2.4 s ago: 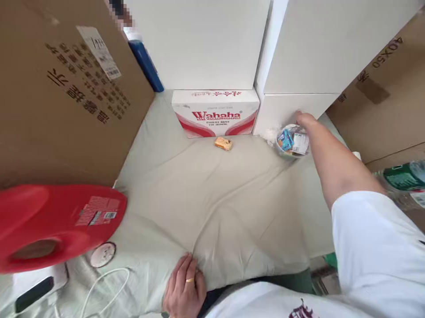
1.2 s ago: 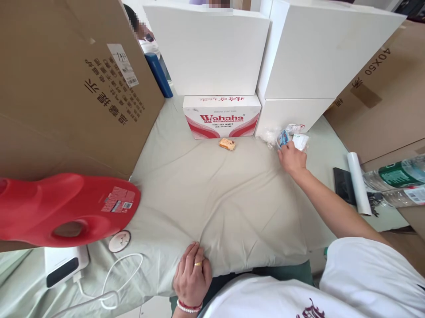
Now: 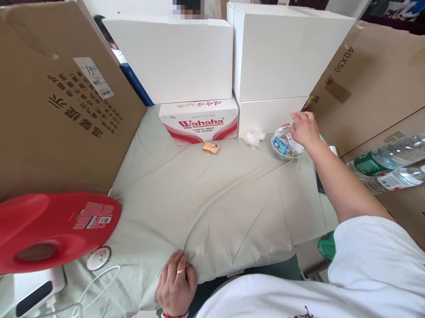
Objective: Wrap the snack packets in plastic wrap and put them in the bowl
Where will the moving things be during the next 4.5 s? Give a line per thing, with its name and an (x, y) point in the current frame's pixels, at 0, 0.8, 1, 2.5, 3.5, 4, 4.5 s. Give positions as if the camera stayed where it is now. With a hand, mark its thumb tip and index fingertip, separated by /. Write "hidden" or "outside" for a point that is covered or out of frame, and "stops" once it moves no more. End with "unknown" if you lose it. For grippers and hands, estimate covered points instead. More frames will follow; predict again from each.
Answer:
clear bowl of wrapped snacks: (287, 144) (284, 145) (285, 145) (282, 146) (269, 161) (265, 146) (265, 146)
clear plastic wrap sheet: hidden hidden hidden (238, 178) (215, 226) (209, 233) (216, 247)
right hand: (290, 126)/(290, 117) (286, 137)/(285, 132) (287, 149)/(286, 149) (246, 198)/(240, 198) (271, 170)/(271, 174) (233, 201)/(230, 205) (224, 233)/(226, 222)

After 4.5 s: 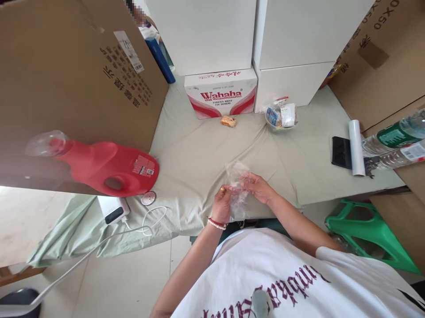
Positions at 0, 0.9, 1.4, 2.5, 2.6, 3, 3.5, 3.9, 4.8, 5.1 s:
orange snack packet: (228, 121) (228, 121) (228, 121) (228, 121) (228, 121) (228, 121) (226, 121) (245, 137) (236, 173) (239, 170)
clear plastic wrap sheet: (236, 183) (241, 182) stops
left hand: (234, 187)/(231, 191) (220, 173)/(215, 175) (227, 163)/(222, 168) (229, 175)/(224, 162) (229, 175)/(224, 162) (228, 177)/(227, 165) (229, 178)/(227, 164) (229, 177)/(224, 162) (225, 174)/(223, 163) (226, 175)/(222, 163)
right hand: (241, 184)/(241, 179) (259, 173)/(262, 175) (265, 171)/(267, 172) (261, 172)/(264, 165) (260, 179)/(262, 167) (276, 172)/(277, 169) (225, 126)/(231, 118) (247, 149)/(247, 138) (243, 179)/(237, 168) (244, 176)/(238, 166)

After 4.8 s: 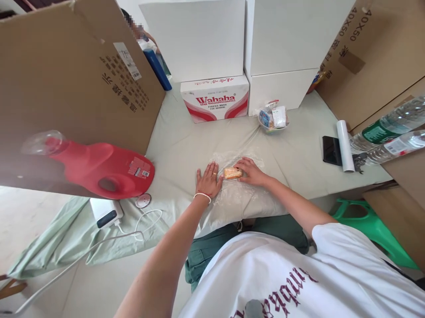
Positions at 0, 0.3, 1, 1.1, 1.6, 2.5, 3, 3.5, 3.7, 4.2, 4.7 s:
clear plastic wrap sheet: (238, 183) (238, 183) (238, 183) (238, 183) (238, 183) (230, 167) (227, 165) (233, 171) (231, 171) (240, 167) (237, 166)
right hand: (240, 179)/(233, 168) (240, 176)/(235, 166) (240, 156)/(245, 162) (239, 161)/(243, 158) (240, 176)/(233, 165) (250, 158)/(247, 156) (233, 157)/(229, 154) (239, 177)/(228, 176) (238, 176)/(227, 175) (240, 181)/(233, 181) (247, 162)/(245, 161)

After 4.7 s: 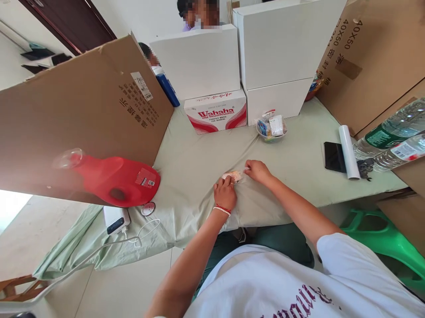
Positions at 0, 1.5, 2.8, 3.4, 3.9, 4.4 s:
clear bowl of wrapped snacks: (271, 129) (271, 129) (275, 127) (318, 115) (315, 97) (318, 93)
orange snack packet: (232, 177) (270, 119) (313, 85) stops
clear plastic wrap sheet: (236, 176) (269, 119) (278, 122) (278, 122) (278, 122) hidden
left hand: (231, 187)/(234, 180) (209, 217)/(213, 207) (209, 217)/(213, 207) (209, 216)/(213, 204) unknown
right hand: (245, 171)/(244, 170) (272, 117)/(268, 114) (271, 137)/(272, 132) (314, 124)/(316, 119) (310, 104)/(314, 99) (310, 107)/(316, 99)

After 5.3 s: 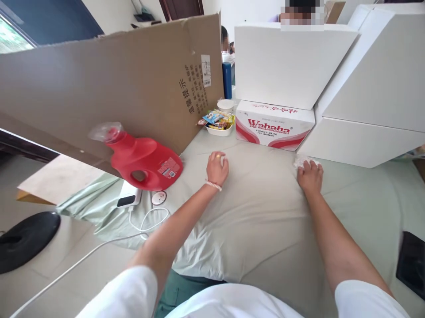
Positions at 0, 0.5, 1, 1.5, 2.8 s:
white square bowl: (220, 129) (221, 127) (220, 129) (236, 162) (269, 153)
small red and white snack packet: (201, 123) (201, 123) (203, 123) (204, 149) (207, 148)
light blue snack packet: (212, 117) (213, 117) (212, 120) (223, 159) (243, 161)
left hand: (224, 158)/(227, 155) (223, 145)/(225, 136) (226, 137)/(222, 131) (237, 176)/(239, 177) (214, 149)/(209, 144)

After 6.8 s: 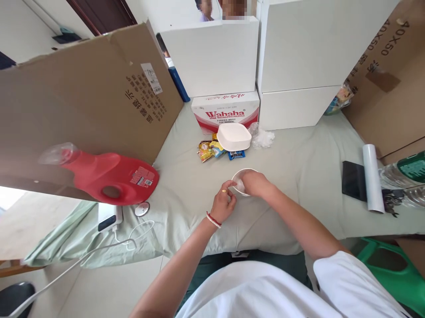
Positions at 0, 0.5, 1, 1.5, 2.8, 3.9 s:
white paper cup: (244, 182) (246, 181) (246, 187) (301, 156) hidden hidden
loose bunch of plastic wrap: hidden (281, 125) (268, 126) (268, 126) (268, 126) (263, 128)
left hand: (233, 196)/(234, 183) (237, 194)/(243, 190) (236, 198)/(241, 197) (236, 213)/(243, 209) (209, 229)/(215, 216) (204, 204)/(209, 207)

